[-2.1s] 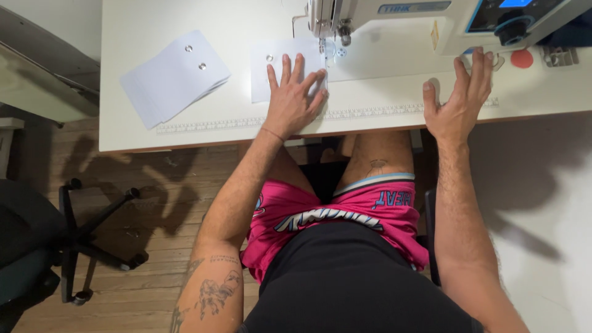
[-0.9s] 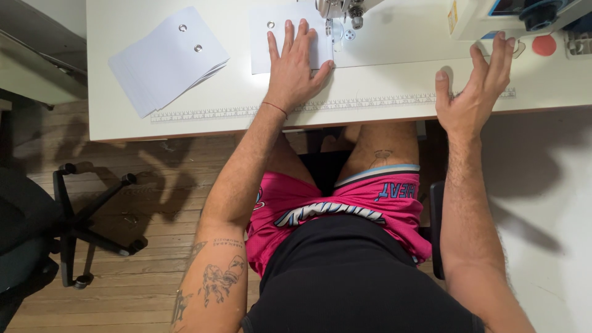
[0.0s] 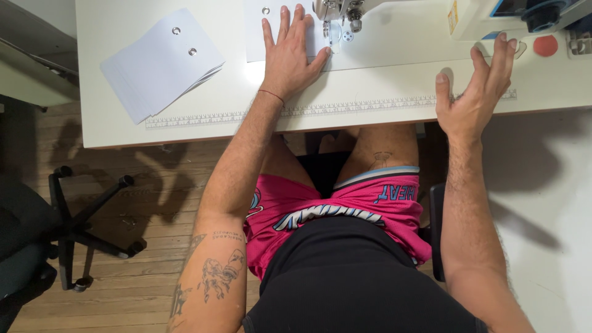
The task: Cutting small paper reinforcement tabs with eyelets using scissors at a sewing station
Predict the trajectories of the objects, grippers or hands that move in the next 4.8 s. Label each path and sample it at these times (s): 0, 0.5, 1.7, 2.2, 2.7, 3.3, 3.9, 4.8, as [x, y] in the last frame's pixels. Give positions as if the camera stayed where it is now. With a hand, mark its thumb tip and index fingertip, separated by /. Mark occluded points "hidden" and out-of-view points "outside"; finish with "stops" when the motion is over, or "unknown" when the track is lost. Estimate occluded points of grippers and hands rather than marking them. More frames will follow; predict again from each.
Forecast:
white eyelet piece with stitched hem: [286, 27] [285, 22] [289, 24] [290, 25] [290, 26] [264, 40] [275, 60] [268, 63]
left hand: [328, 48]/[309, 18] [328, 38]/[308, 10] [346, 63]/[310, 0] unknown
right hand: [443, 72]/[471, 49] [444, 71]/[472, 49] [455, 70]/[474, 57] [454, 72]/[477, 53] [455, 71]/[477, 53] [453, 71]/[477, 55] [457, 74]/[479, 58] [462, 75]/[495, 55]

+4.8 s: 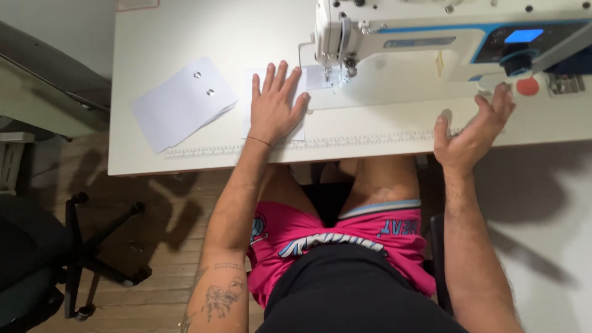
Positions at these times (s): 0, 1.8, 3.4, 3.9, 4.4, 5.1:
right hand: [446, 115]/[473, 98] outside unknown

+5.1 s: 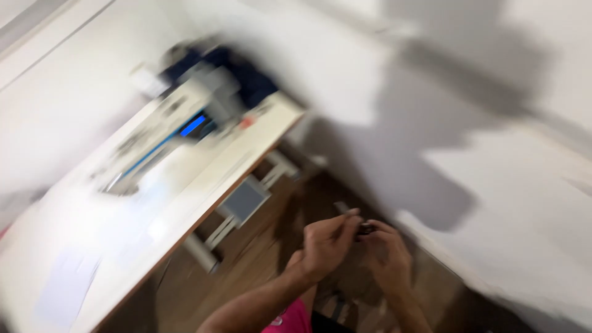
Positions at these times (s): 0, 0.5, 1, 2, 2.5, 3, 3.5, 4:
white eyelet piece with stitched hem: [125, 236] [125, 236] [125, 236] [127, 243] [126, 244] [123, 247] [82, 253] [111, 261]
black-handled scissors: [357, 224] [239, 288] [222, 299] [148, 221] [140, 219] [157, 219] [146, 233] [172, 245]
left hand: [356, 222]/[358, 218] [222, 312]/[224, 301] [149, 291]/[127, 276] [134, 263]/[127, 255] [128, 265]/[123, 257] [119, 268]/[114, 262] [50, 278]/[62, 275] [122, 269]/[101, 265]
right hand: [368, 242]/[374, 231] [249, 297]/[248, 291] [222, 328]/[223, 327] [143, 219]/[157, 231] [136, 225]/[145, 234] [151, 225]/[164, 236] [142, 252]/[141, 252] [167, 265]/[170, 261]

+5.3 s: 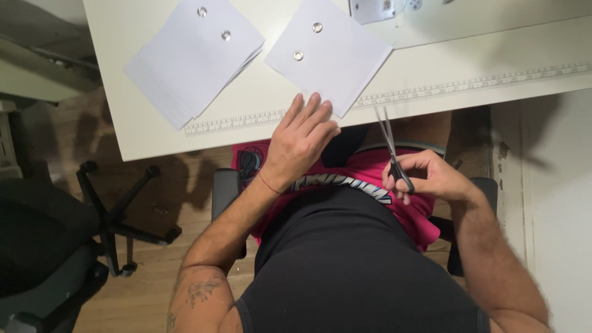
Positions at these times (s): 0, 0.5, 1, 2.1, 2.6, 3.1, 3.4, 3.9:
white eyelet piece with stitched hem: [328, 56] [332, 55] [333, 57] [331, 58] [330, 53] [328, 85] [356, 107] [359, 106]
black-handled scissors: [393, 155] [368, 146] [367, 145] [370, 147] [431, 145] [421, 136] [396, 143] [379, 135]
left hand: [343, 131]/[337, 119] [338, 135]/[328, 134] [340, 137]/[328, 136] [330, 140]/[325, 137] [154, 34]/[86, 28] [355, 131]/[365, 108] [348, 118]/[357, 105] [343, 124]/[352, 114]
right hand: [392, 186]/[388, 190] [383, 175]/[384, 184] [380, 170]/[384, 179] [387, 170]/[386, 180] [430, 181]/[422, 180] [407, 167]/[403, 154] [385, 172]/[393, 160] [378, 175]/[388, 174]

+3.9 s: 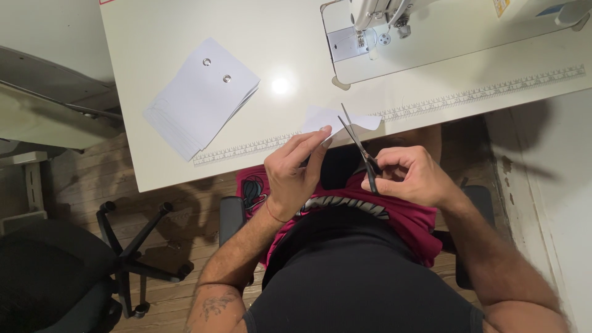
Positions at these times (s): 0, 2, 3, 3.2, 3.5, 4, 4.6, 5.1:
white eyelet piece with stitched hem: [340, 126] [171, 28] stops
black-handled scissors: [362, 150] hidden [521, 71] stops
white piece with two eyelets: [203, 97] [203, 112] [371, 138] [344, 153] [355, 141] [346, 140] [343, 145] [341, 130]
left hand: [326, 141]/[332, 131] [254, 132]/[243, 115] [333, 154]/[321, 122] [325, 152]/[306, 100] [332, 150]/[310, 91] [329, 133]/[330, 116] [328, 138]/[324, 131] [335, 150]/[336, 152]
right hand: [365, 186]/[375, 185] [404, 123]/[402, 109] [397, 157]/[384, 121] [430, 205]/[387, 137] [373, 128]/[378, 96] [365, 128]/[367, 110] [365, 132]/[367, 125] [370, 112]/[375, 95]

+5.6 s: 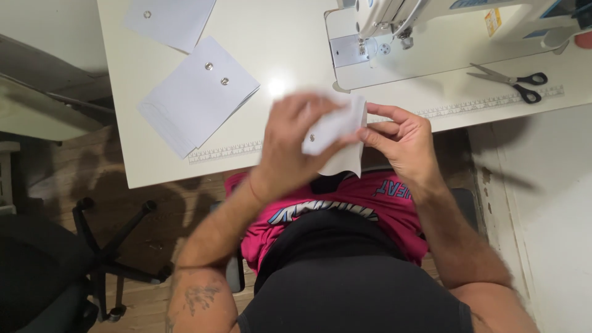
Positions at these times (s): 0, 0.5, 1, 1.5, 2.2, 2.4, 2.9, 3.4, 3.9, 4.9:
white piece with two eyelets: [331, 133] [322, 131] [327, 130] [321, 123] [317, 122] [319, 121] [319, 114] [318, 114] [318, 114] [332, 105]
left hand: [358, 140]/[346, 107] [359, 108]/[349, 103] [351, 90]/[342, 92] [352, 80]/[344, 81] [355, 80]/[349, 81] [357, 92]/[350, 85] [360, 103]/[354, 78] [359, 106]/[356, 90] [354, 107]/[355, 82] [365, 100]/[368, 82]
right hand: [356, 131]/[362, 104] [356, 134]/[354, 121] [354, 138]/[356, 131] [357, 129]/[358, 131] [356, 128]/[365, 122] [359, 130]/[365, 126] [357, 147]/[359, 126] [358, 149]/[359, 127] [357, 150]/[358, 128] [368, 147]/[371, 128]

